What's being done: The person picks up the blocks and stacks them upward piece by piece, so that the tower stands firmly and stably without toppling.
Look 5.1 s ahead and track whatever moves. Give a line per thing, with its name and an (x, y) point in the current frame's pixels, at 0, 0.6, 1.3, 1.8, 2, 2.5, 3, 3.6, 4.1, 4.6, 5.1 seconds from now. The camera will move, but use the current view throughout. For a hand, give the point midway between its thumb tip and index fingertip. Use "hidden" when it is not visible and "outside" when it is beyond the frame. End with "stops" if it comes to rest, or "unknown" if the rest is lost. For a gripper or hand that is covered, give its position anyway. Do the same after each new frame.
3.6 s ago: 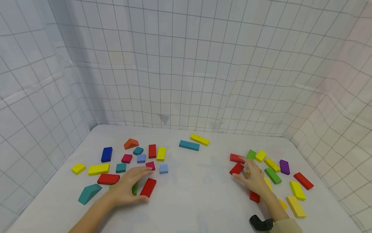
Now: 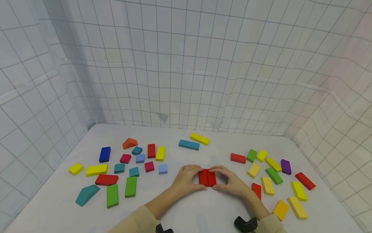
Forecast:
red rectangular block: (238, 158) (238, 158) (237, 159) (232, 162) (232, 162) (216, 162) (194, 175) stops
green rectangular block: (131, 186) (131, 186) (131, 187) (131, 187) (131, 187) (140, 183) (164, 178) (183, 177) (187, 177) stops
left hand: (199, 178) (157, 178) (130, 188) (129, 188) (129, 188) (138, 183) (161, 179) (179, 178) (182, 178) unknown
right hand: (205, 179) (219, 163) (230, 158) (226, 162) (225, 162) (210, 164) (188, 175) (188, 177) (188, 177) (190, 176) (204, 176)

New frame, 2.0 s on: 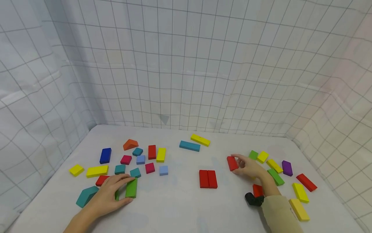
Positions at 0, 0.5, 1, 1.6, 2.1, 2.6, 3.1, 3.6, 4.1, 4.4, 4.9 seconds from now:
red rectangular block: (232, 163) (217, 164) (195, 176) stops
green rectangular block: (131, 188) (141, 184) (165, 180) (184, 178) (187, 178) stops
left hand: (129, 189) (139, 184) (162, 180) (180, 179) (183, 179) unknown
right hand: (226, 163) (210, 165) (189, 176) (188, 178) (189, 178) (190, 177) (205, 178) stops

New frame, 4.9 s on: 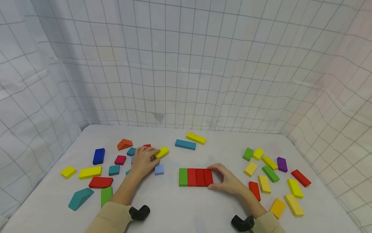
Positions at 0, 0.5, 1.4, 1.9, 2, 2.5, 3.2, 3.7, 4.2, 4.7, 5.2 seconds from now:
bright yellow block: (162, 153) (186, 156) (204, 163) stops
red rectangular block: (147, 146) (147, 146) (147, 146) (147, 146) (147, 146) (147, 146) (148, 149) (149, 150) (152, 149) (162, 151) (185, 161)
left hand: (154, 155) (177, 157) (195, 161) (194, 164) (193, 164) (193, 164) (157, 151) (144, 153) (146, 150) (155, 152) (177, 160)

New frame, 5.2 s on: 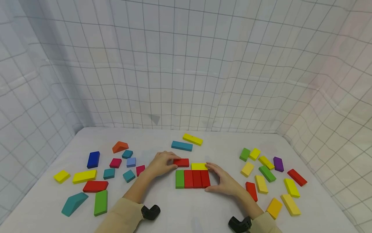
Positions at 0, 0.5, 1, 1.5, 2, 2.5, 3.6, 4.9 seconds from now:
green rectangular block: (101, 203) (101, 203) (101, 203) (101, 203) (101, 203) (101, 204) (152, 190) (203, 192)
left hand: (173, 162) (176, 164) (176, 166) (176, 165) (147, 174) (101, 195) (145, 190) (197, 194)

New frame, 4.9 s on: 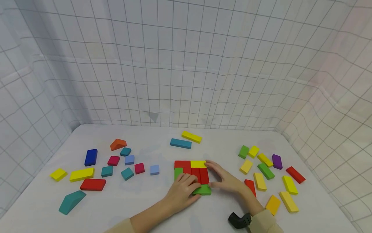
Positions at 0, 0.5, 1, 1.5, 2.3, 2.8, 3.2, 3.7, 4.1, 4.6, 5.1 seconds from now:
dark blue block: (91, 157) (91, 157) (91, 157) (91, 157) (94, 156) (122, 152) (169, 182) (180, 194) (182, 192) stops
left hand: (195, 192) (196, 191) (166, 168) (91, 154) (86, 159) (114, 156) (160, 182) (172, 195) (176, 194) (179, 192) (179, 189)

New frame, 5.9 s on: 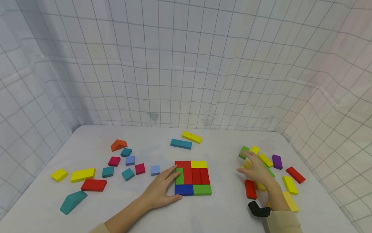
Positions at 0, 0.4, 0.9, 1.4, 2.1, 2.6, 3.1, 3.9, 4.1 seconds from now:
pale yellow block: (247, 165) (246, 167) (221, 166) (187, 174) (184, 175) stops
pale yellow block: (260, 186) (260, 186) (260, 186) (260, 186) (260, 186) (260, 186) (260, 181) (251, 173) (232, 171)
right hand: (231, 161) (240, 167) (216, 168) (181, 175) (178, 176) (212, 166) (250, 177) (244, 174) (227, 171)

